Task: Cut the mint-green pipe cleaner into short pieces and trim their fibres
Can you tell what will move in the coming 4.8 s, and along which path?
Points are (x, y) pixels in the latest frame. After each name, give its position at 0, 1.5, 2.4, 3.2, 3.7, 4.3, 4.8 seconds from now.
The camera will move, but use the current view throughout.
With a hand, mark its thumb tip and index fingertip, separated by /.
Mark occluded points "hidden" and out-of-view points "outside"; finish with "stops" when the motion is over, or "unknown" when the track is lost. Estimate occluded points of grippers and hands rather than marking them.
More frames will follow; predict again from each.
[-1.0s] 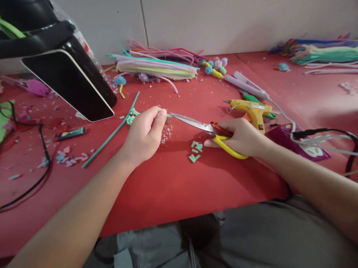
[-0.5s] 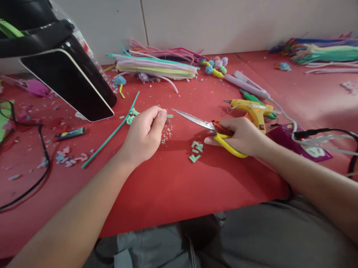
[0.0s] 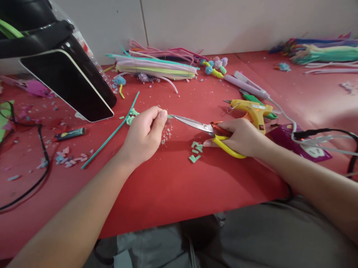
yellow and red handled scissors: (210, 129) (211, 124) (210, 124) (213, 119) (215, 115) (213, 121) (219, 111)
short mint-green pipe cleaner piece: (169, 117) (152, 113) (152, 112) hidden hidden hidden hidden
short mint-green pipe cleaner piece: hidden hidden hidden hidden (194, 142) (177, 122) (184, 122)
left hand: (168, 112)/(164, 127) (144, 112)/(150, 109) (150, 113)/(149, 115) (192, 138)/(195, 135) (192, 143)/(196, 142) (178, 119)/(174, 125) (185, 117)/(182, 122)
right hand: (201, 144)/(230, 137) (201, 140)/(230, 135) (201, 139)/(230, 134) (201, 134)/(229, 133) (203, 130)/(233, 130) (202, 138)/(228, 134) (201, 125)/(217, 135)

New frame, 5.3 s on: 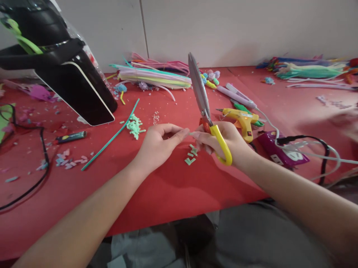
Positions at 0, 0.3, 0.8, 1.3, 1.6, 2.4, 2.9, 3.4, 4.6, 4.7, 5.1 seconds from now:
yellow and red handled scissors: (208, 118) (210, 118) (207, 118) (206, 118) (208, 118) (188, 113) (190, 120) (193, 123) stops
short mint-green pipe cleaner piece: (191, 133) (191, 133) (190, 134) (191, 136) (191, 135) (147, 116) (153, 114) (152, 115) (156, 115) stops
left hand: (192, 129)/(189, 136) (185, 130)/(183, 134) (189, 135)/(190, 138) (191, 138)/(192, 140) (192, 136)/(189, 137) (146, 112)/(144, 123) (151, 112)/(149, 123) (150, 112)/(148, 123) (154, 113)/(152, 123) stops
right hand: (188, 135)/(200, 148) (190, 133)/(202, 144) (187, 134)/(202, 149) (191, 137)/(206, 150) (191, 134)/(207, 147) (178, 128)/(199, 127) (184, 130)/(201, 127) (188, 133)/(200, 127) (186, 134)/(205, 131) stops

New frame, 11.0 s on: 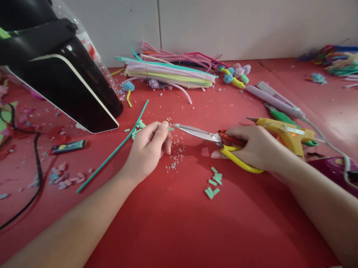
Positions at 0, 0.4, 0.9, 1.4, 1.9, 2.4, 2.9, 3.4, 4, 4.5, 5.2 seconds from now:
left hand: (168, 122)/(169, 142) (170, 123)/(170, 140) (172, 123)/(168, 141) (173, 125)/(168, 141) (173, 127)/(171, 137) stops
right hand: (210, 153)/(236, 147) (209, 154)/(236, 148) (210, 154)/(238, 147) (210, 152)/(238, 146) (211, 154)/(240, 147) (211, 155)/(238, 148) (211, 154)/(241, 147) stops

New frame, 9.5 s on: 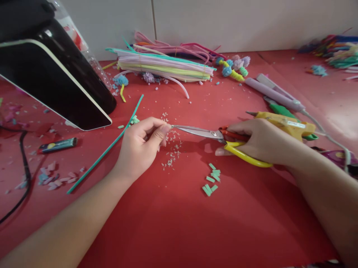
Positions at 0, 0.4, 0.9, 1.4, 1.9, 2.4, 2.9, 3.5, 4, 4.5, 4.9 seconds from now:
yellow and red handled scissors: (219, 136) (220, 133) (221, 130) (224, 123) (224, 119) (226, 123) (221, 133) (216, 136) stops
short mint-green pipe cleaner piece: (172, 126) (171, 126) (156, 127) hidden hidden hidden hidden hidden hidden hidden hidden
short mint-green pipe cleaner piece: hidden hidden hidden hidden (212, 180) (175, 138) (166, 129) stops
left hand: (170, 125)/(168, 135) (169, 124)/(168, 136) (154, 129)/(153, 139) (160, 133)/(163, 132) (210, 177)/(208, 178) (172, 140)/(169, 141) (166, 134)/(163, 137) (163, 132)/(162, 141) (166, 133)/(164, 143) (164, 132)/(162, 145) (165, 132)/(161, 147)
right hand: (212, 152)/(244, 143) (213, 149)/(244, 142) (210, 147)/(243, 139) (212, 142)/(242, 136) (213, 134)/(241, 132) (213, 141)/(243, 136) (213, 154)/(238, 143) (210, 154)/(236, 143) stops

